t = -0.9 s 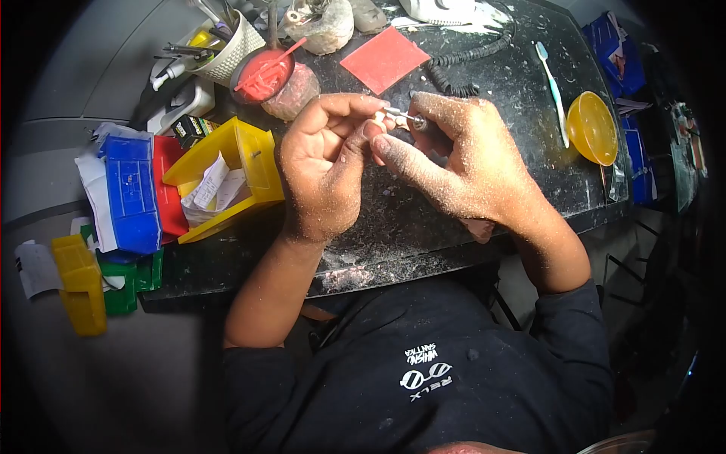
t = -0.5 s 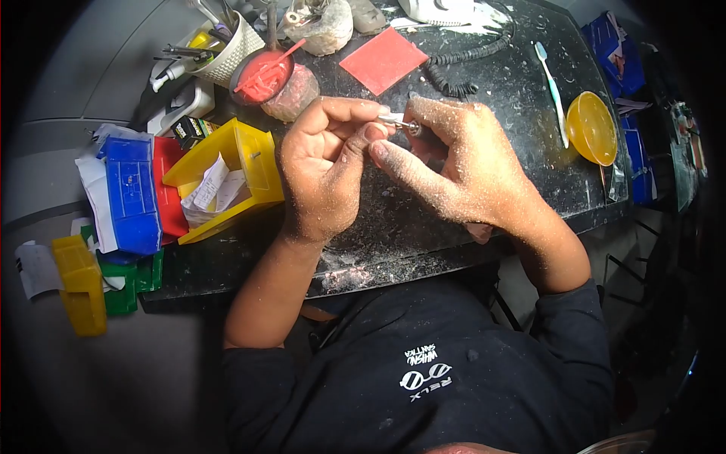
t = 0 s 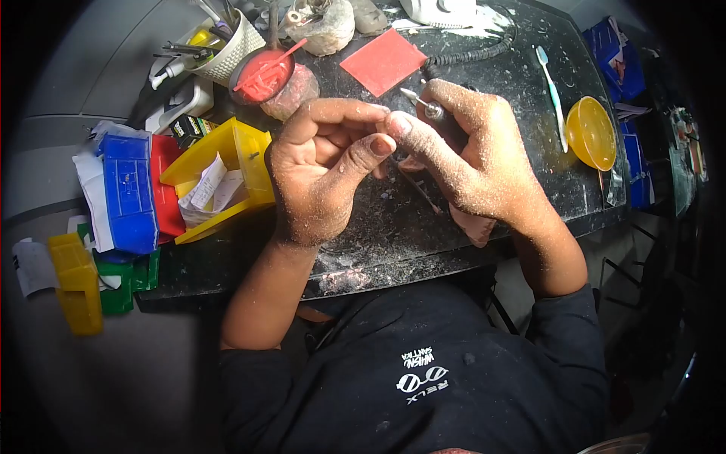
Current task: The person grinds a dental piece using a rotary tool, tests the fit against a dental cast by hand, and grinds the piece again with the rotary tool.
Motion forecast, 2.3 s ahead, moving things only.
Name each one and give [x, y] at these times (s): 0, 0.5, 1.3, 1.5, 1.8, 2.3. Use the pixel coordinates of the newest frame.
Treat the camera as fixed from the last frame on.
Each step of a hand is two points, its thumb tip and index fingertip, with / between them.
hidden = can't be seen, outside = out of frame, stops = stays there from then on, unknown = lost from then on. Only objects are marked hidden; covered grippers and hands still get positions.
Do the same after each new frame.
rotary grinding handpiece: [438, 115] [436, 113] [420, 129] [417, 130] [416, 137] [418, 131]
left hand: [384, 142]/[367, 114] [375, 143]/[359, 123] [365, 134]/[361, 110] stops
right hand: [394, 130]/[421, 132] [390, 131]/[420, 128] [377, 150]/[422, 156] stops

